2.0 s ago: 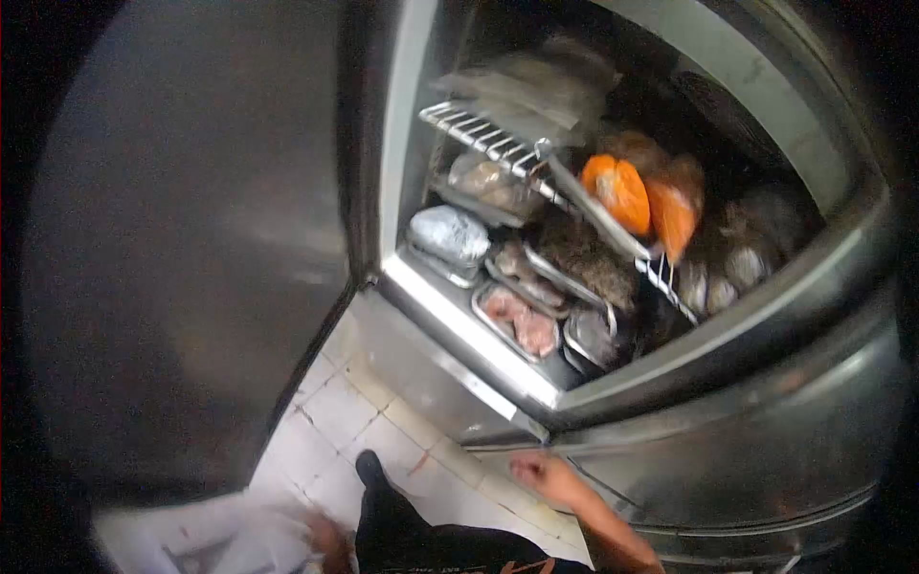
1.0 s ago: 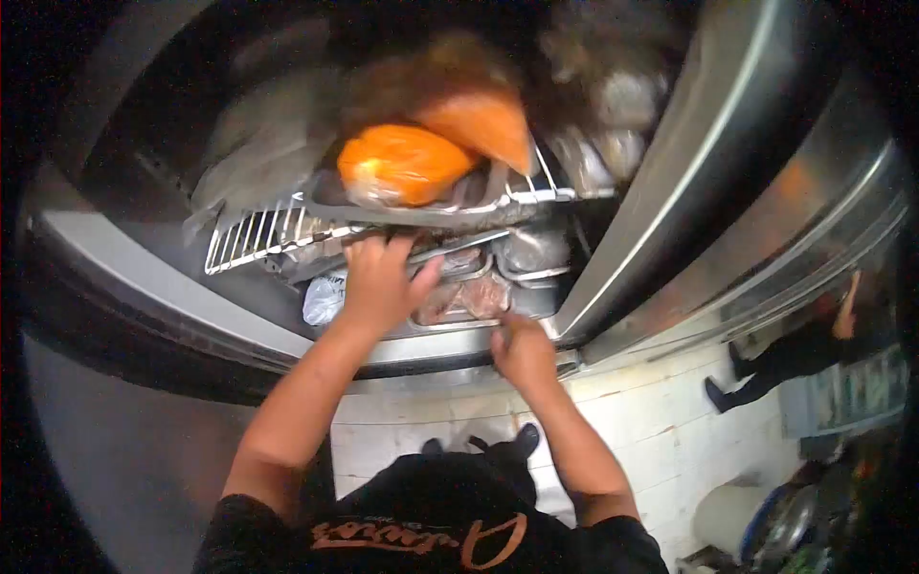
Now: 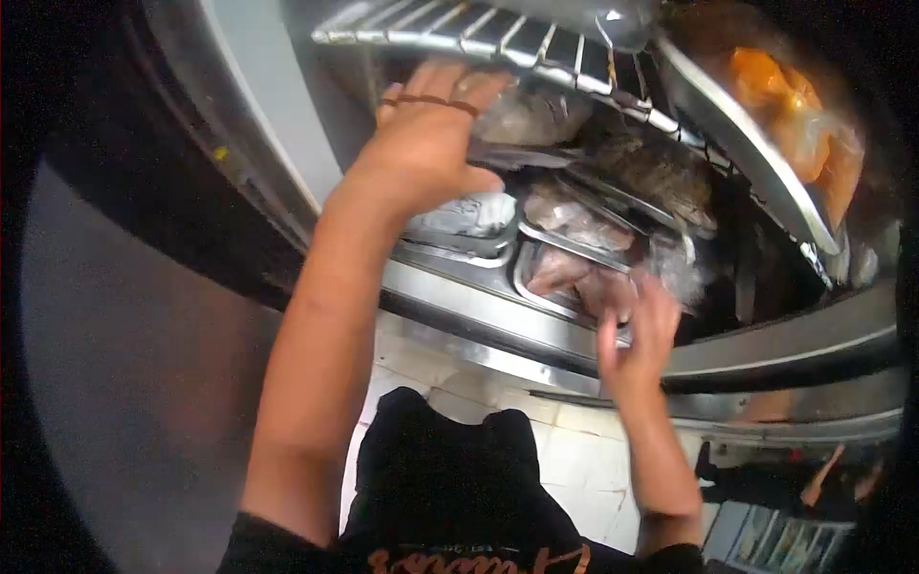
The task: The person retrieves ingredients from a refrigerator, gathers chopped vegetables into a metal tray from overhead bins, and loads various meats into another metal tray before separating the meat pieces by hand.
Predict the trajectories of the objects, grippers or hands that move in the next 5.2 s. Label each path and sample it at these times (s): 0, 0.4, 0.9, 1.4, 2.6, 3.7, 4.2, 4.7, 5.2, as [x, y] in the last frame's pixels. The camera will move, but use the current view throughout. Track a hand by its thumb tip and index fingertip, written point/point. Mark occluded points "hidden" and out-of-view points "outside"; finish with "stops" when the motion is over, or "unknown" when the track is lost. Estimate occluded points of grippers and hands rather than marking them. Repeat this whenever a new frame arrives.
plastic-wrapped raw meat portion: [577, 281] [577, 281] [577, 281] [577, 281] [610, 365] [674, 572] outside hidden hidden
metal tray of dark bagged food: [646, 179] [646, 154] hidden hidden hidden hidden hidden hidden hidden
metal tray of pale bagged food: [517, 122] [529, 85] [497, 87] [532, 132] [532, 132] hidden hidden hidden hidden
left hand: [501, 162]/[507, 77] [497, 114]/[467, 70] [489, 121]/[472, 100] [527, 276]/[533, 235] [572, 293]/[574, 264] [733, 539]/[715, 543] [684, 495]/[682, 485] [728, 527]/[724, 523] [679, 571]/[678, 561]
right hand: [613, 312]/[622, 286] [678, 163]/[692, 149] [643, 228]/[662, 204] [606, 395]/[611, 376] [648, 362]/[617, 361] outside/[687, 572] outside unknown

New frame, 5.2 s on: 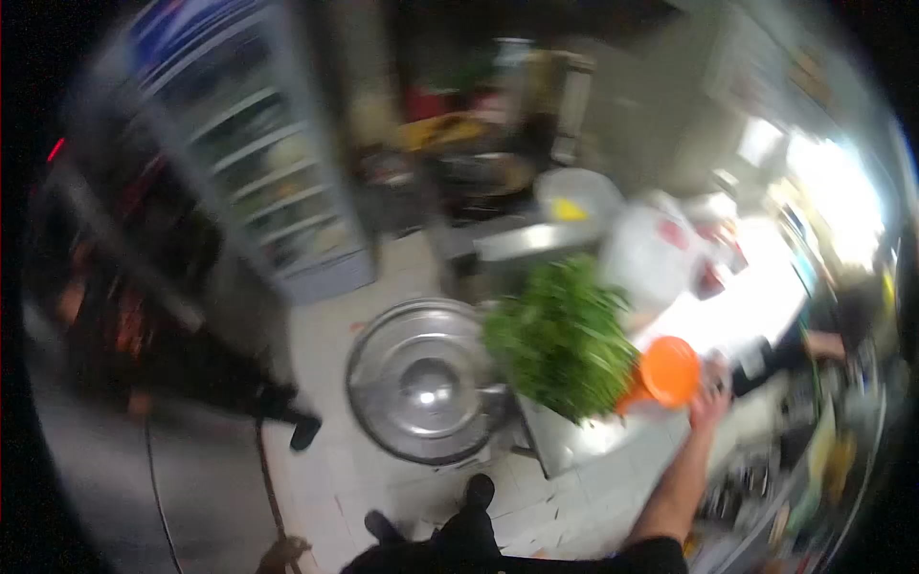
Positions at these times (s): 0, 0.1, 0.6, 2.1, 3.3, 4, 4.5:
left hand: [310, 539]/[306, 536] [328, 559]/[321, 552] outside unknown
right hand: [715, 391]/[712, 384] [709, 401]/[710, 392] [311, 463]/[315, 456] outside unknown

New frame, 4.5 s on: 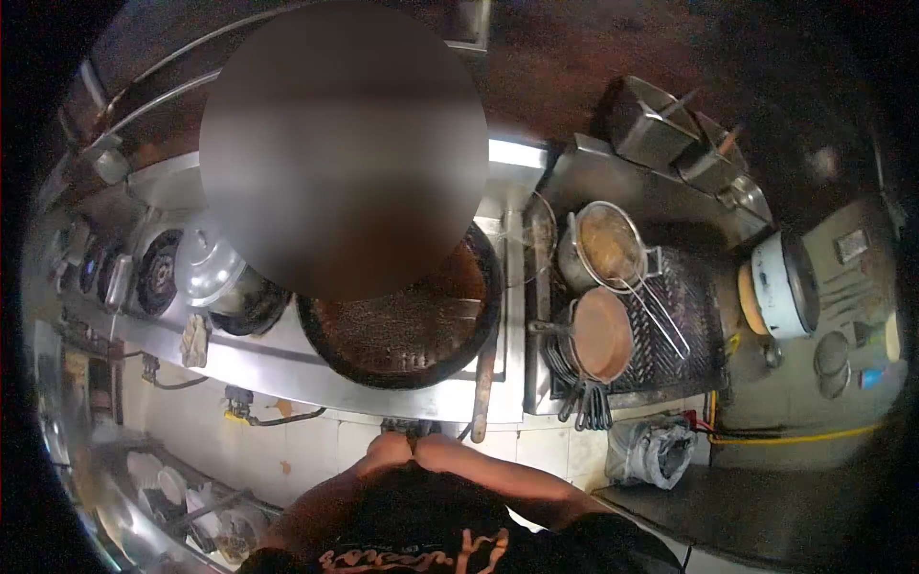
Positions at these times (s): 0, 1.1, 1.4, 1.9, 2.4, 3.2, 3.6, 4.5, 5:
round wire mesh skimmer: [523, 237] [480, 226] [464, 260] [367, 278] [439, 247] [376, 308] [365, 301] hidden hidden
left hand: [413, 453]/[403, 453] [267, 507]/[263, 502] [266, 520]/[271, 521] [247, 503]/[252, 503] [258, 511]/[261, 509] [260, 506]/[267, 512] [269, 505]/[271, 503] unknown
right hand: [418, 455]/[427, 457] [535, 342]/[539, 326] [461, 361]/[468, 360] [342, 388]/[355, 388] [429, 384]/[445, 374] [397, 429]/[408, 417] [392, 426]/[404, 415] unknown

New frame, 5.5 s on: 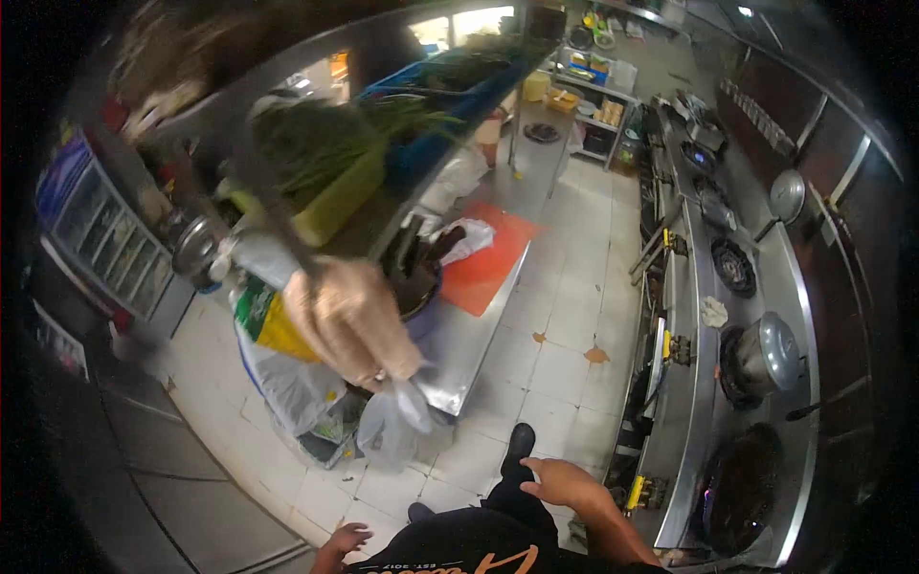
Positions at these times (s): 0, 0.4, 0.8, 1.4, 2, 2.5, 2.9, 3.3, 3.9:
crumpled clear plastic bag: hidden [458, 170] [458, 170] [473, 173] [472, 252] [479, 232] [486, 214] [492, 190] [488, 193]
clear plastic spring roll pack: hidden [453, 182] [453, 182] [453, 182] [485, 176] [511, 136] [512, 154] stops
left hand: [370, 534]/[367, 530] [515, 400]/[506, 397] [513, 190]/[494, 176] [468, 182]/[452, 164] [504, 246]/[496, 262] [505, 226]/[489, 238] [509, 213]/[480, 224] [506, 206]/[489, 208] [489, 182]/[486, 192]
right hand: [524, 488]/[527, 464] [622, 401]/[622, 385] [622, 292]/[619, 281] [595, 209]/[588, 206] [488, 192]/[488, 182] [489, 145]/[474, 139] [504, 167]/[492, 153] [510, 173]/[508, 175] [506, 195]/[506, 202]

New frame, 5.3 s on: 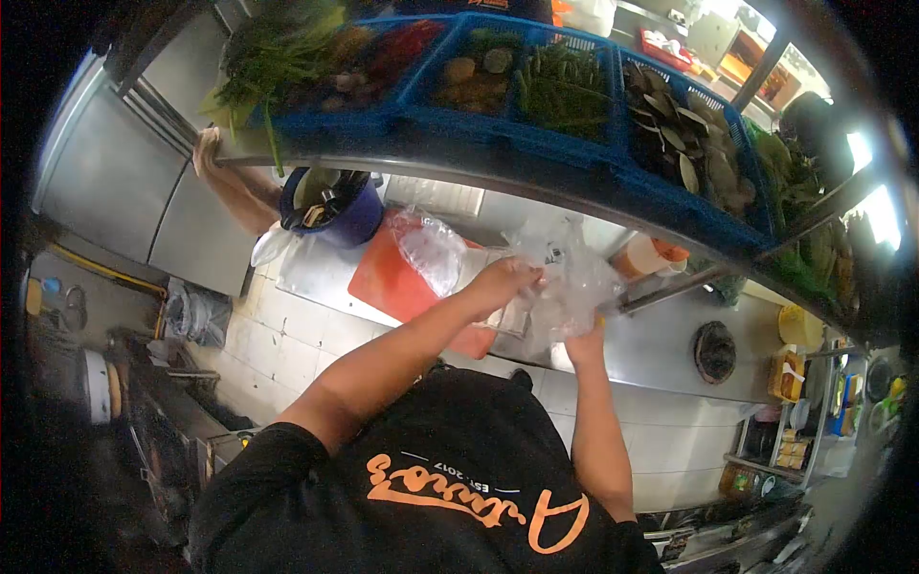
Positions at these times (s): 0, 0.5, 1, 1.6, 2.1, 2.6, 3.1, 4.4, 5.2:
crumpled clear plastic bag: [564, 283] [552, 286] [554, 290] [417, 246] [409, 236] stops
clear plastic spring roll pack: [485, 280] [485, 280] [485, 280] [485, 280] [520, 290] [519, 285] [514, 295] [487, 315] [494, 307]
handful of white spring rolls: hidden hidden [565, 315] [601, 301] [610, 308] stops
left hand: [540, 269]/[544, 277] [542, 270]/[544, 274] [525, 279]/[529, 295] [393, 241]/[380, 221] [499, 328]/[509, 284] [508, 290]/[509, 287] [504, 276]/[511, 263] [470, 295]/[473, 290] [480, 328]/[477, 322]
right hand: [554, 312]/[563, 290] [557, 306]/[575, 290] [557, 327]/[561, 316] [587, 323]/[594, 306] [548, 256]/[555, 251] [519, 330]/[530, 295] [548, 277]/[554, 258] [491, 296]/[497, 295] [515, 321]/[526, 318]

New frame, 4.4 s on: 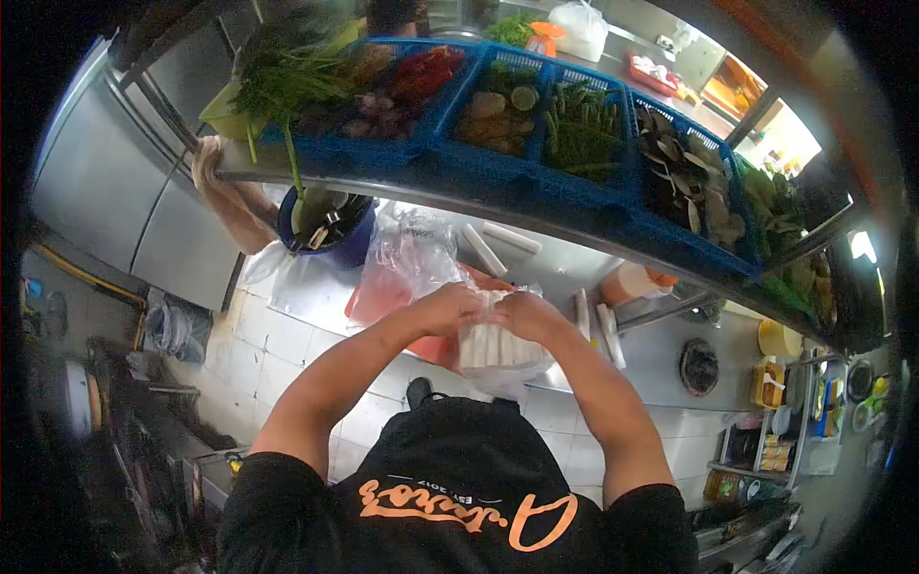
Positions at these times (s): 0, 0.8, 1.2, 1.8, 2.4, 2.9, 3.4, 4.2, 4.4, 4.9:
clear plastic spring roll pack: [498, 342] [504, 329] [505, 324] [643, 320] [600, 342] [629, 356] [688, 361] [588, 295] [511, 287] [458, 277]
left hand: [473, 320]/[476, 315] [484, 352]/[480, 347] [482, 310]/[477, 303] [563, 306]/[559, 310] [531, 280]/[520, 283] [526, 270]/[517, 269] [569, 275]/[561, 276] [480, 290]/[475, 258] [444, 271]/[438, 239] [393, 285]/[385, 254]
right hand: [493, 322]/[498, 320] [516, 345]/[525, 342] [498, 329]/[500, 318] [550, 334]/[584, 313] [562, 331]/[555, 317] [554, 339]/[561, 318] [566, 324]/[553, 310] [564, 318]/[585, 325] [549, 324]/[589, 319] [506, 348]/[536, 318]

